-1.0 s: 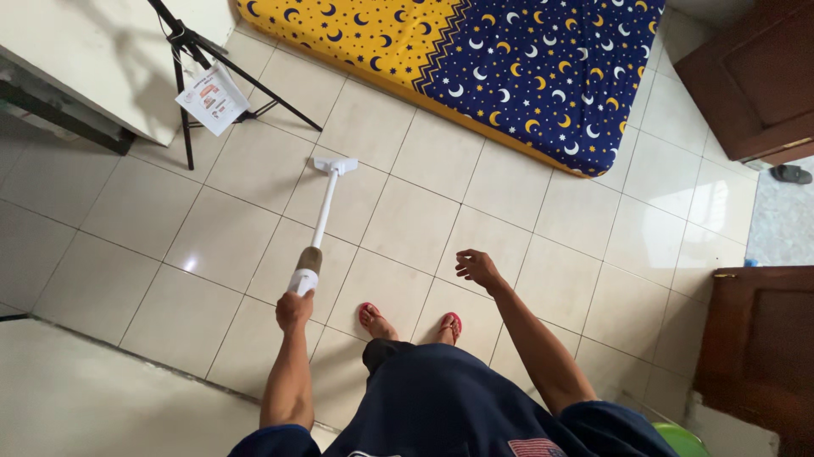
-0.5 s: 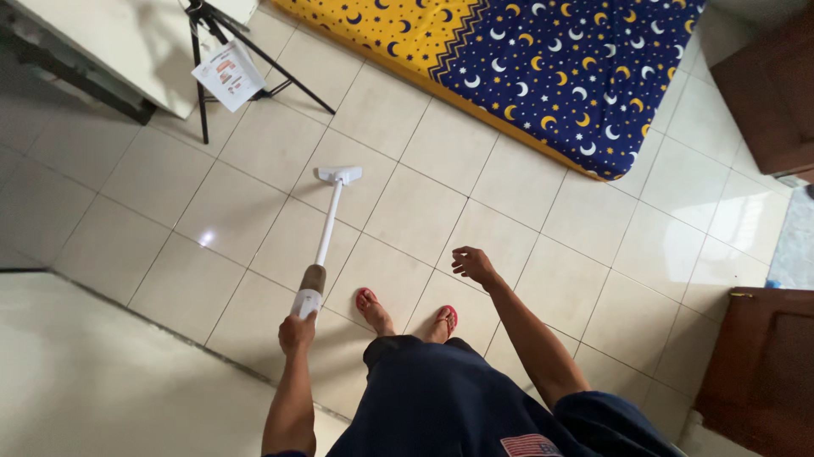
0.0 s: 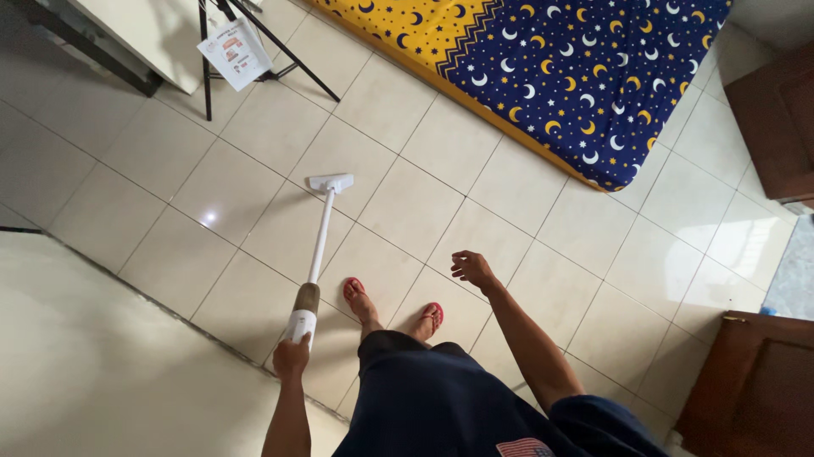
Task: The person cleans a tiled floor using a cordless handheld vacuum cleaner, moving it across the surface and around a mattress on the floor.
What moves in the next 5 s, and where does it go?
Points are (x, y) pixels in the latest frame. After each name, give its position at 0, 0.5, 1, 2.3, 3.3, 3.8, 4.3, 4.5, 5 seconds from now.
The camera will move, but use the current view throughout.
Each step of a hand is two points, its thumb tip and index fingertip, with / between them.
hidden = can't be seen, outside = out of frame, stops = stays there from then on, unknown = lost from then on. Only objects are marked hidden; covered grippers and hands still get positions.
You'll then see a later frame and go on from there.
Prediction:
white cordless stick vacuum: (314, 269) (327, 267) (304, 249) (307, 208) (352, 231) (357, 269) (364, 308) (362, 302) (362, 254)
left hand: (313, 326)/(295, 338) (335, 322)/(322, 335) (310, 299)/(295, 313) (290, 257)/(274, 265) (328, 282)/(311, 288) (339, 327)/(321, 336) (353, 374)/(334, 384) (352, 366)/(332, 377) (343, 309)/(326, 316)
right hand: (452, 256)/(449, 255) (476, 252)/(474, 252) (472, 239)/(469, 238) (445, 249)/(444, 247) (463, 259)/(462, 256) (473, 268)/(471, 267) (474, 285)/(472, 285) (473, 285)/(470, 284) (480, 283)/(479, 281)

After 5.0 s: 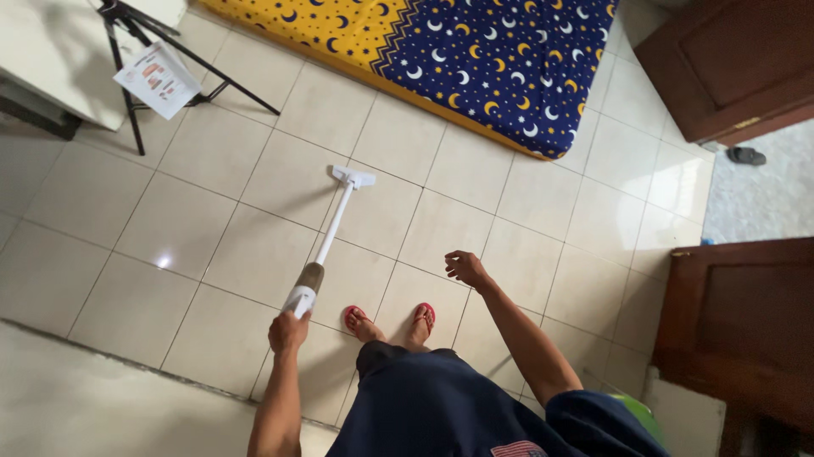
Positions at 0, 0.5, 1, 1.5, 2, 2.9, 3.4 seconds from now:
white cordless stick vacuum: (323, 250) (323, 228) (326, 257) (338, 283) (353, 287) (395, 266) (400, 274)
left hand: (313, 308)/(297, 318) (306, 281)/(289, 291) (317, 311)/(300, 324) (336, 342)/(320, 356) (352, 348)/(335, 359) (389, 324)/(373, 332) (393, 332)/(377, 340)
right hand: (443, 257)/(443, 256) (444, 262)/(442, 260) (449, 254)/(448, 251) (456, 257)/(453, 255) (461, 254)/(458, 252) (507, 263)/(502, 262) (502, 271)/(496, 270)

